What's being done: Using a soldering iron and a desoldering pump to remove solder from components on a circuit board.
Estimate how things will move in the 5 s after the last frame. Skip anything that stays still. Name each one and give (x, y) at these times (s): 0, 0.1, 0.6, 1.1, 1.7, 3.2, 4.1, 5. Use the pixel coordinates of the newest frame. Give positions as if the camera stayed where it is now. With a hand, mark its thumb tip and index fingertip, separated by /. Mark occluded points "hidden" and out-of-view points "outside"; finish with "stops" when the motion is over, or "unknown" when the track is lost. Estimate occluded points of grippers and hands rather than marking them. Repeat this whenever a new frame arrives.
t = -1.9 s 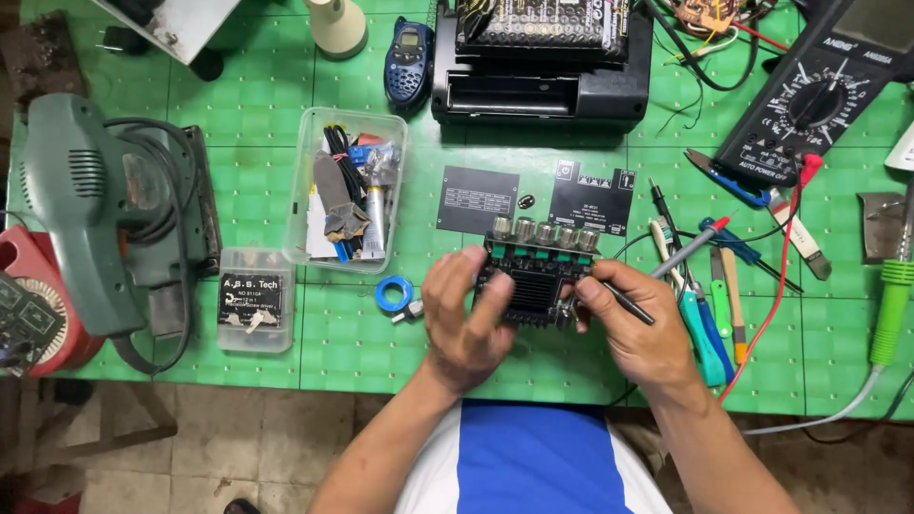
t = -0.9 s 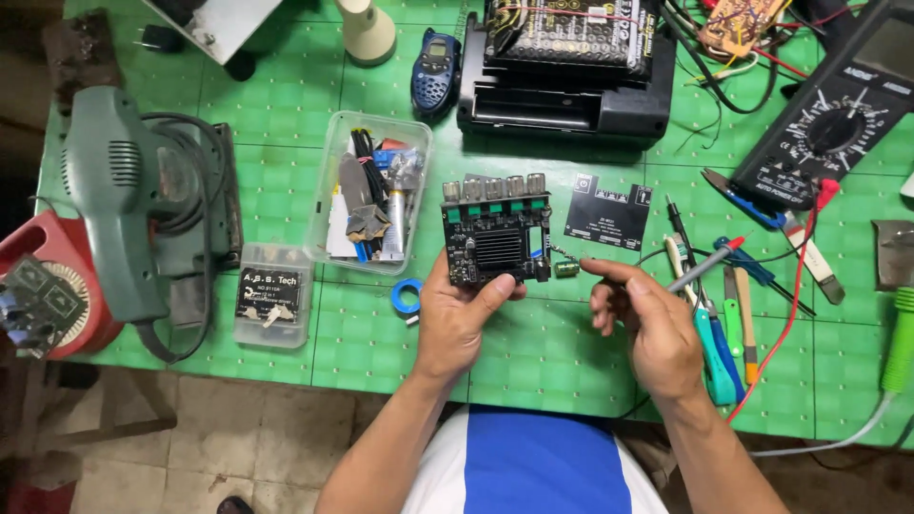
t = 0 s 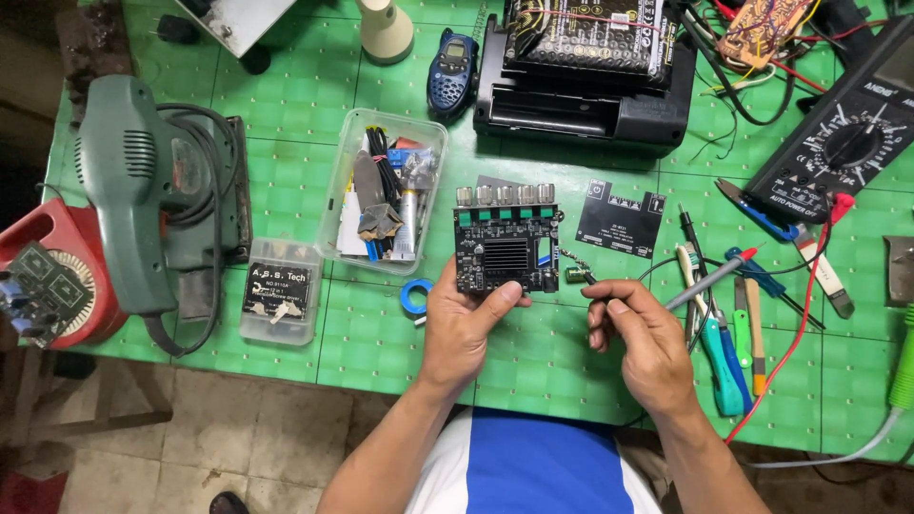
black amplifier circuit board with knobs: (506, 243) (508, 244) (537, 272) (538, 278) (532, 294) (523, 306) stops
thin black pen-shaped tool: (618, 320) (616, 321) (607, 330) (613, 331) (606, 362) (608, 350) (607, 348) (623, 353)
left hand: (519, 284)/(503, 259) (520, 287)/(504, 262) (539, 318)/(529, 295) (523, 317)/(534, 302) (528, 302)/(539, 284) (525, 323)/(518, 294) (525, 305)/(526, 283) (521, 305)/(521, 297)
right hand: (615, 302)/(586, 293) (615, 302)/(585, 296) (577, 316)/(575, 311) (577, 324)/(582, 316) (563, 354)/(572, 333) (574, 347)/(576, 314) (567, 334)/(577, 323) (586, 336)/(573, 324)

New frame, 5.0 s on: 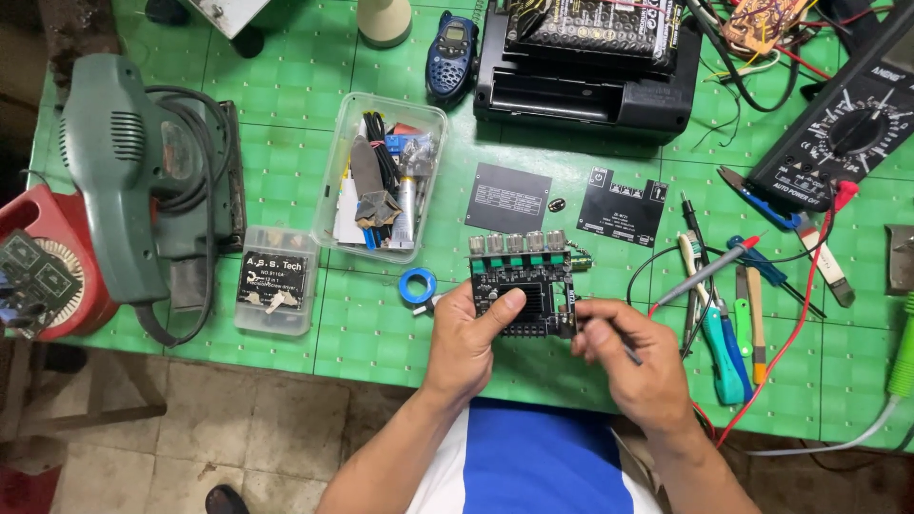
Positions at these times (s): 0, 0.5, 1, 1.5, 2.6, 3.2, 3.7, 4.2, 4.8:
black amplifier circuit board with knobs: (523, 288) (503, 317) (492, 356) (518, 324) (540, 314) (540, 309) (536, 307) (578, 360) (554, 338)
thin black pen-shaped tool: (623, 343) (636, 313) (407, 165) (396, 174) stops
left hand: (522, 293)/(521, 286) (511, 319)/(504, 315) (491, 362)/(491, 350) (512, 329)/(519, 319) (541, 325)/(541, 300) (539, 326)/(536, 298) (533, 317)/(534, 303) (550, 355)/(577, 344) (504, 325)/(501, 287)
right hand: (587, 325)/(573, 313) (597, 300)/(594, 296) (456, 186)/(404, 150) (607, 337)/(594, 318) (580, 364)/(592, 335) (585, 358)/(593, 332) (587, 356)/(589, 334) (645, 332)/(598, 346) (588, 348)/(579, 328)

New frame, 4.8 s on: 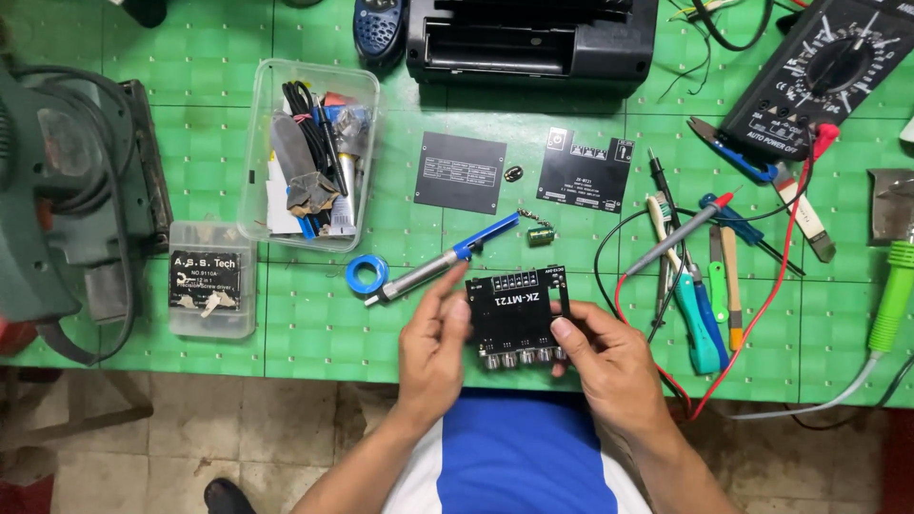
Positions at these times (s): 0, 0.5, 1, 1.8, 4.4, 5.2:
black amplifier circuit board with knobs: (518, 317) (513, 321) (522, 321) (538, 322) (527, 322) (527, 322)
green-handled soldering iron: (903, 258) (903, 258) (903, 258) (903, 258) outside (654, 329)
left hand: (463, 307)/(460, 266) (487, 317)/(474, 270) (481, 326)/(483, 291) (503, 331)/(489, 309) (509, 357)/(516, 357) (687, 346)/(702, 360)
right hand: (555, 325)/(546, 303) (547, 331)/(540, 311) (565, 304)/(553, 290) (548, 281)/(537, 273) outside/(891, 392) (763, 357)/(760, 348)

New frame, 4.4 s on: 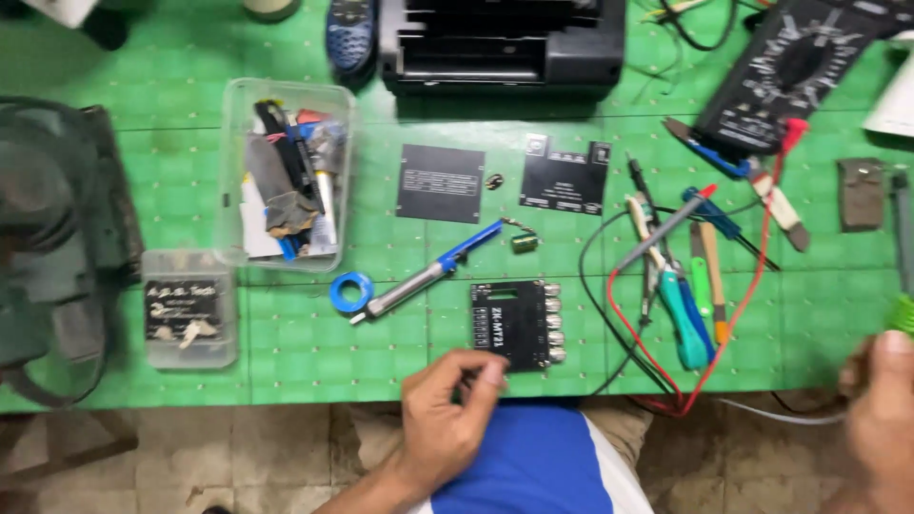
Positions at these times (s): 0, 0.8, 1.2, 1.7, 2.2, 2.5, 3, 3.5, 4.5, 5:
green-handled soldering iron: (903, 314) (662, 331) (672, 338) (684, 350) (698, 354) (716, 355) (737, 373) (742, 372) (742, 371) (739, 347)
small light-green utility knife: (700, 278) (700, 278) (700, 278) (722, 280) (875, 267) (850, 238) (861, 253) (845, 255) (803, 300) (803, 300)
left hand: (499, 367)/(507, 366) (675, 344)/(691, 356) (667, 354)/(684, 359) (652, 363)/(681, 365) (680, 373)/(659, 375) (688, 377)/(673, 381) (695, 381)/(692, 405) (688, 375)/(719, 406) (741, 401)/(762, 380) (670, 455)/(650, 335)
right hand: (894, 337)/(874, 373) (750, 349)/(746, 340) (694, 276)/(710, 276) (705, 279)/(720, 283) (882, 287)/(887, 270) (832, 247)/(838, 245) (860, 256)/(862, 251) (857, 258)/(848, 255) (717, 430)/(711, 391) (725, 396)/(707, 360)

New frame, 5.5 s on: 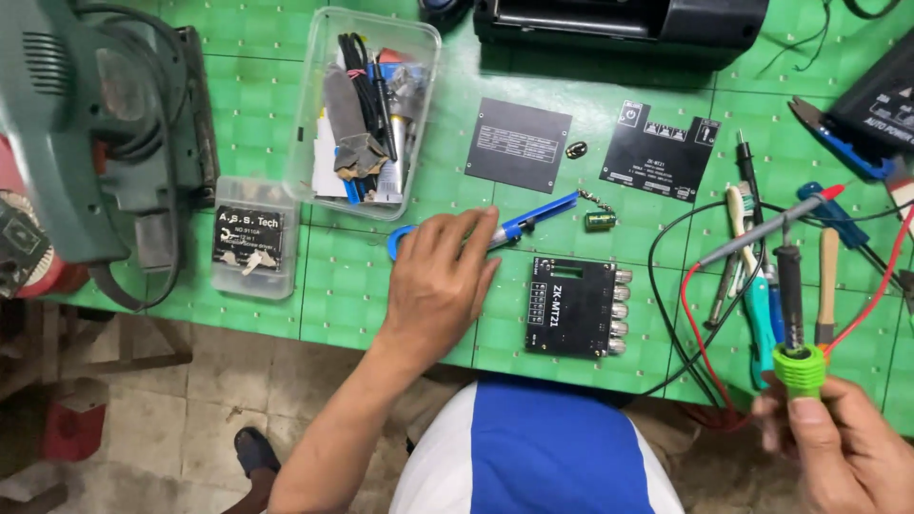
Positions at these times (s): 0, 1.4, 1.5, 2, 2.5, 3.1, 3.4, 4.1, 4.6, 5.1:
green-handled soldering iron: (800, 368) (771, 371) (771, 372) (750, 375) (700, 360) (700, 360) (699, 359) (684, 344) stops
blue and silver desoldering pump: (496, 237) (321, 287) (301, 294) (316, 270) (444, 180) (447, 175) (445, 174) (457, 181) stops
left hand: (493, 251)/(492, 212) (192, 332)/(342, 317) (158, 344)/(327, 322) (280, 268)/(340, 300) (452, 194)/(468, 172) (461, 185)/(461, 153) (462, 185)/(458, 155) (477, 195)/(473, 165) stops
right hand: (800, 398)/(778, 378) (779, 389)/(763, 374) (780, 392)/(768, 378) (764, 394)/(764, 378) (723, 374)/(725, 357) (723, 379)/(727, 360) (723, 376)/(724, 356) (694, 373)/(708, 346) stops

